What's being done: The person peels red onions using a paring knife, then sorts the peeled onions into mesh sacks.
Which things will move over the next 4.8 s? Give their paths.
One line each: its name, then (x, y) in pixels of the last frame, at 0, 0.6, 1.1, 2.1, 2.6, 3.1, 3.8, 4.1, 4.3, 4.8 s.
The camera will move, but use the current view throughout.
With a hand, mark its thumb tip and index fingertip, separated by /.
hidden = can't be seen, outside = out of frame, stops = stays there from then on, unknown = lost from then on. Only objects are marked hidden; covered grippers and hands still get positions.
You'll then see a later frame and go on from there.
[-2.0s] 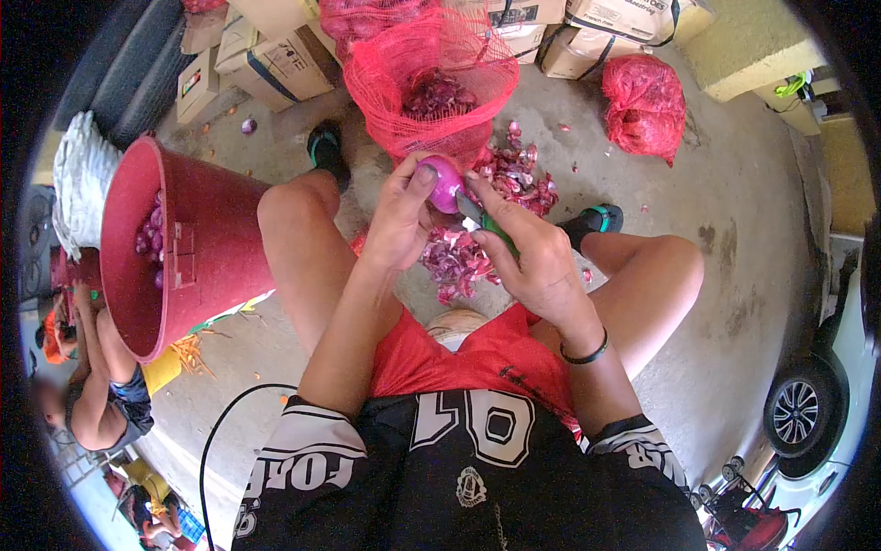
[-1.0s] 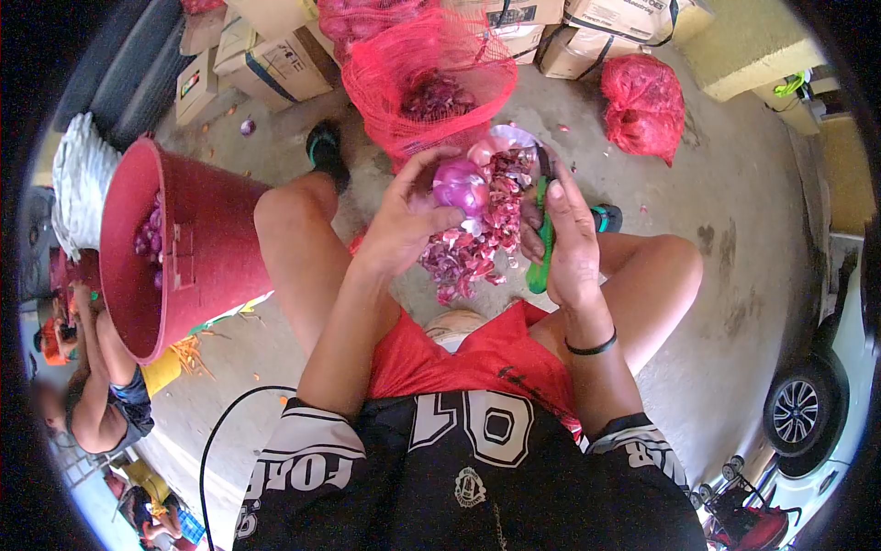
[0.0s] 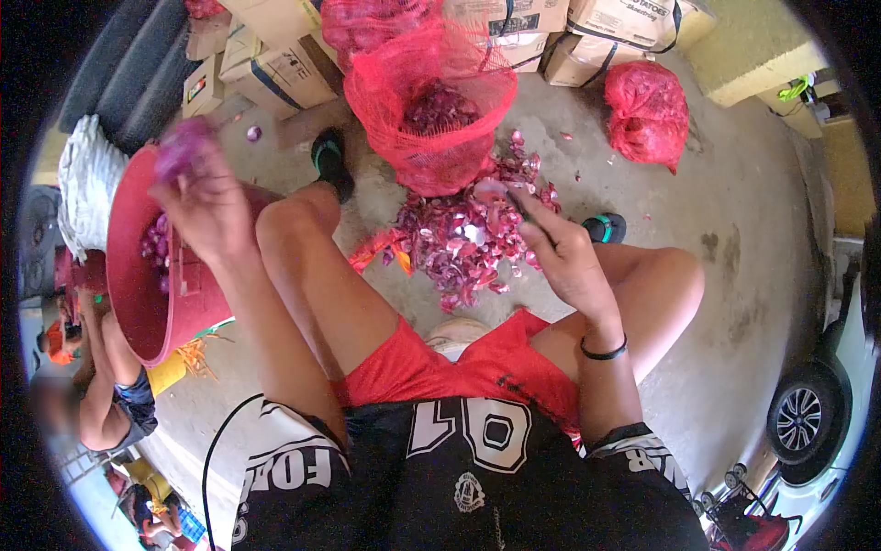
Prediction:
green-handled knife: (520, 209) (497, 248) (521, 224) (553, 218) (553, 208) (557, 194) (507, 193) (489, 201) stops
red onion: hidden hidden (435, 78) (531, 165) (495, 188) (481, 193) (459, 181) (461, 182) (462, 184) (459, 198)
left hand: (167, 177)/(182, 135) (458, 101)/(447, 89) (452, 88)/(438, 66) (479, 244)/(468, 182) (506, 222)/(496, 163) (493, 225)/(484, 162) (471, 206)/(453, 153) (470, 210)/(451, 154) (470, 216)/(453, 157) (438, 185)/(462, 175)
right hand: (523, 229)/(519, 188) (484, 263)/(500, 253) (508, 235)/(514, 211) (536, 195)/(542, 181) (524, 193)/(527, 185) (525, 190)/(537, 178) (504, 208)/(513, 161) (489, 218)/(501, 172) (486, 220)/(496, 180) (489, 223)/(495, 184)

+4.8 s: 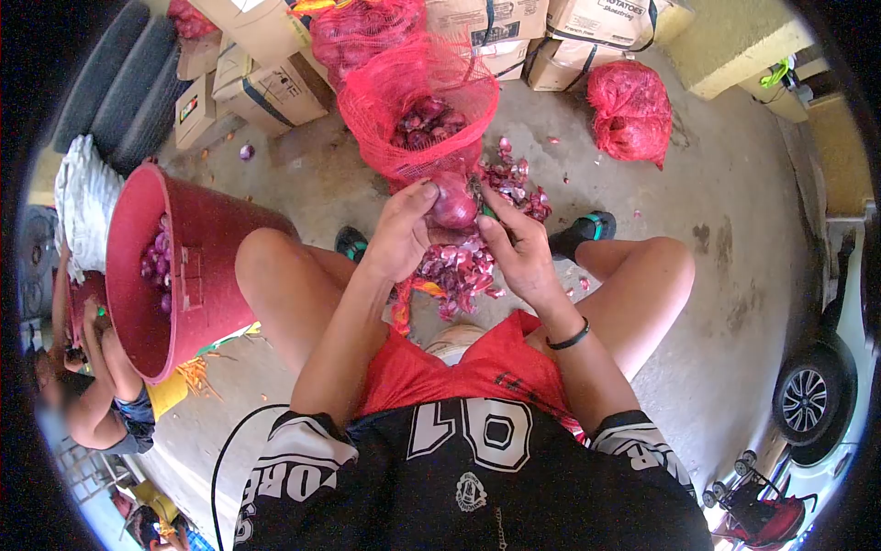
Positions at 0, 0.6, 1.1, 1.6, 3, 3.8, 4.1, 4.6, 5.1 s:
green-handled knife: (485, 207) (501, 241) (494, 200) (465, 205) (493, 210) (477, 221) (473, 220) (472, 224) (464, 211)
red onion: (452, 201) (447, 186) (452, 193) (441, 189) (431, 192) (429, 192) (432, 190) stops
left hand: (432, 190)/(453, 179) (445, 205)/(437, 167) (439, 214)/(431, 165) (450, 202)/(431, 169) (427, 201)/(422, 162) (451, 209)/(433, 172) (450, 206)/(433, 171) (446, 201)/(436, 176) (454, 211)/(439, 179)
right hand: (481, 224)/(485, 187) (496, 213)/(478, 187) (493, 211)/(494, 188) (471, 221)/(475, 173) (487, 226)/(497, 176) (476, 237)/(473, 185) (476, 240)/(473, 186) (472, 243)/(470, 186) (479, 232)/(467, 189)

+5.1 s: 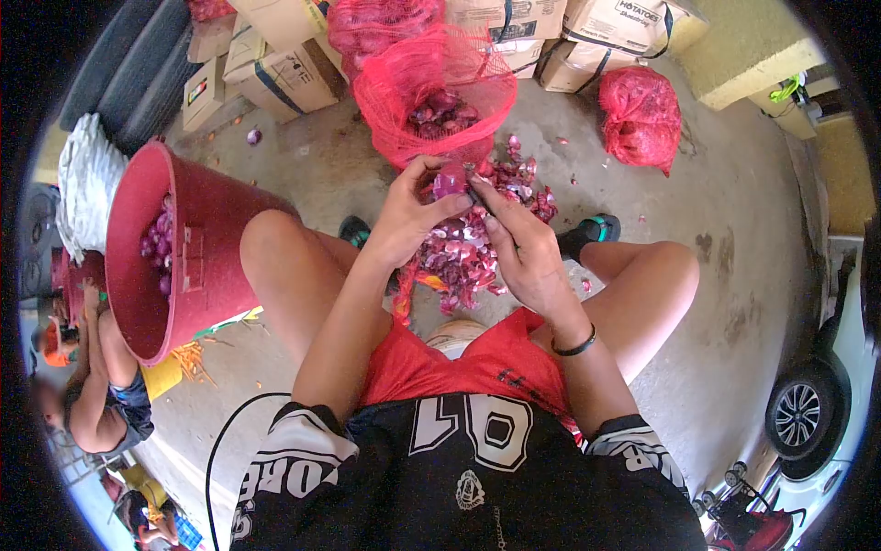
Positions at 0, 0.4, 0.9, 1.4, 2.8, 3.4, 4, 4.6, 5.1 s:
green-handled knife: (479, 202) (514, 192) (489, 224) (517, 193) (515, 209) (489, 226) (518, 261) (525, 250) (562, 230)
left hand: (468, 202)/(454, 169) (471, 217)/(461, 159) (461, 214)/(453, 168) (455, 206)/(461, 177) (449, 199)/(443, 154) (461, 216)/(454, 176) (459, 230)/(459, 167) (464, 205)/(456, 155) (437, 210)/(443, 151)
right hand: (493, 224)/(484, 180) (517, 195)/(515, 161) (488, 237)/(481, 183) (515, 201)/(510, 169) (510, 222)/(516, 173) (486, 244)/(482, 185) (504, 222)/(485, 193) (536, 210)/(501, 177) (591, 181)/(566, 221)

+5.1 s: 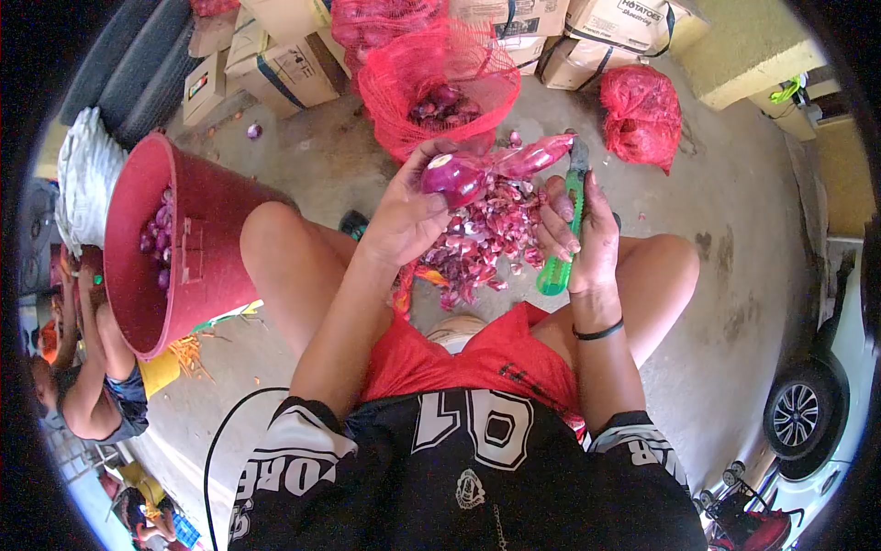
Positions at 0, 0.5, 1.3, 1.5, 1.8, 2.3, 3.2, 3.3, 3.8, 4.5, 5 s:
green-handled knife: (567, 220) (586, 213) (495, 206) (498, 207) (499, 202) (551, 226) (521, 191) (522, 194) (523, 193) (501, 201) (520, 190)
red onion: (452, 179) (456, 168) (444, 166) (448, 166) (458, 175) (456, 188) (433, 160) (438, 163) (454, 164) (466, 180) (459, 180)
left hand: (443, 198)/(449, 141) (423, 157)/(450, 138) (406, 152)/(449, 142) (413, 153)/(457, 144) (418, 155)/(462, 149) (423, 170)/(458, 133) (397, 144)/(447, 138) (396, 141)/(446, 136) (440, 169)/(452, 142) (459, 185)/(462, 153) (448, 186)/(453, 151)
right hand: (595, 173)/(571, 211) (611, 171)/(581, 190) (488, 222)/(498, 165) (491, 221)/(499, 163) (497, 216)/(497, 165) (551, 185)/(544, 152) (520, 200)/(529, 161) (518, 203)/(529, 167) (519, 206)/(525, 164) (495, 211)/(506, 160) (516, 203)/(521, 162)

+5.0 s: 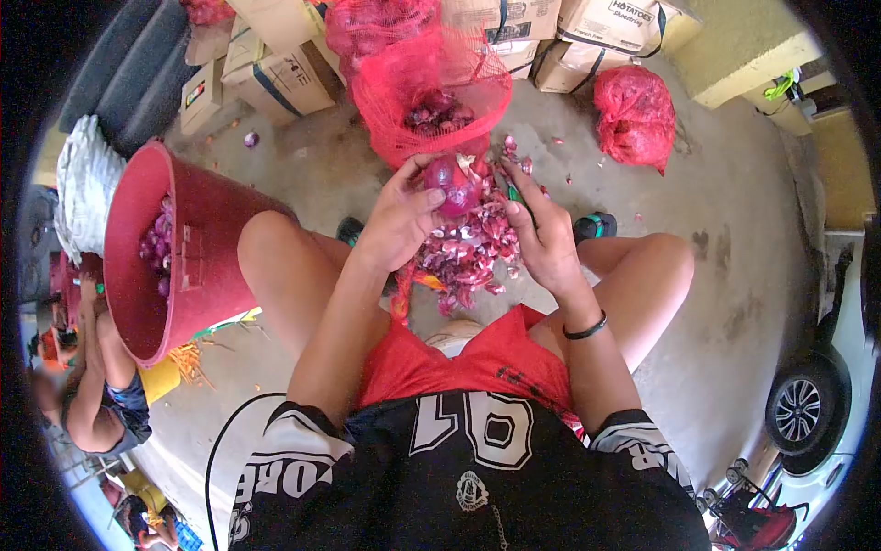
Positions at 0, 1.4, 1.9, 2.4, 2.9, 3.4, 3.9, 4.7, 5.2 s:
green-handled knife: (512, 193) (487, 201) (479, 203) (490, 222) (491, 228) (508, 222) (488, 227) (550, 227) (561, 224)
left hand: (441, 191)/(446, 157) (471, 209)/(449, 151) (467, 211)/(442, 150) (441, 200)/(441, 153) (398, 171)/(446, 160) (393, 168)/(455, 179) (413, 170)/(458, 169) (435, 206)/(454, 159) (451, 220)/(453, 160)
right hand: (508, 206)/(513, 166) (488, 212)/(494, 173) (479, 219)/(493, 171) (478, 234)/(493, 169) (484, 243)/(485, 178) (501, 236)/(495, 184) (481, 244)/(478, 180) (552, 188)/(543, 152) (562, 190)/(559, 150)

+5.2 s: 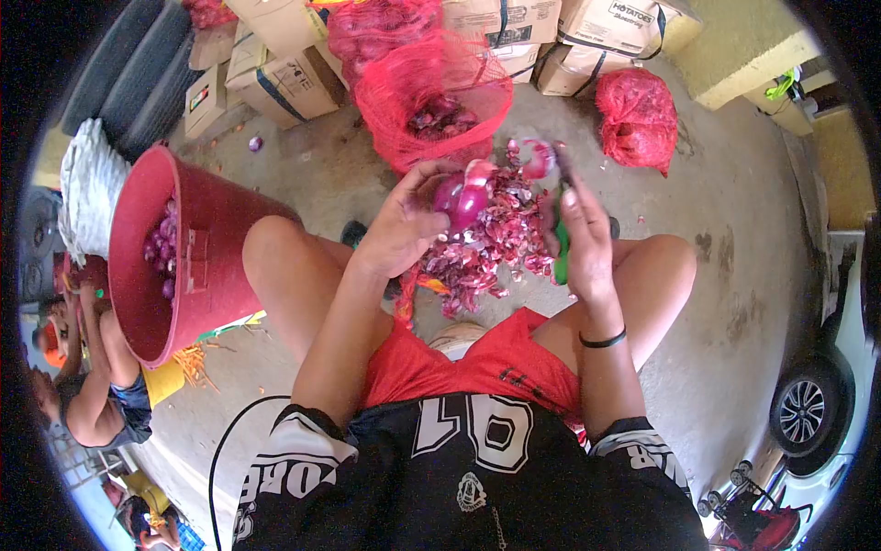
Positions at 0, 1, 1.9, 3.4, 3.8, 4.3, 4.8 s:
green-handled knife: (562, 227) (542, 229) (509, 224) (486, 182) (481, 212) (490, 206) (478, 209)
red onion: (461, 200) (462, 208) (382, 159) hidden hidden hidden hidden
red onion: hidden hidden hidden (431, 74) (439, 174) (444, 186) (443, 190)
left hand: (453, 224)/(455, 165) (454, 242)/(451, 171) (356, 180)/(360, 135) (439, 91)/(427, 54) (450, 209)/(422, 144) (461, 224)/(433, 152) (453, 221)/(431, 159)
right hand: (563, 193)/(559, 154) (543, 196)/(534, 165) (514, 245)/(511, 204) (495, 200)/(489, 165) (483, 231)/(484, 181) (492, 216)/(497, 164) (474, 228)/(479, 175)

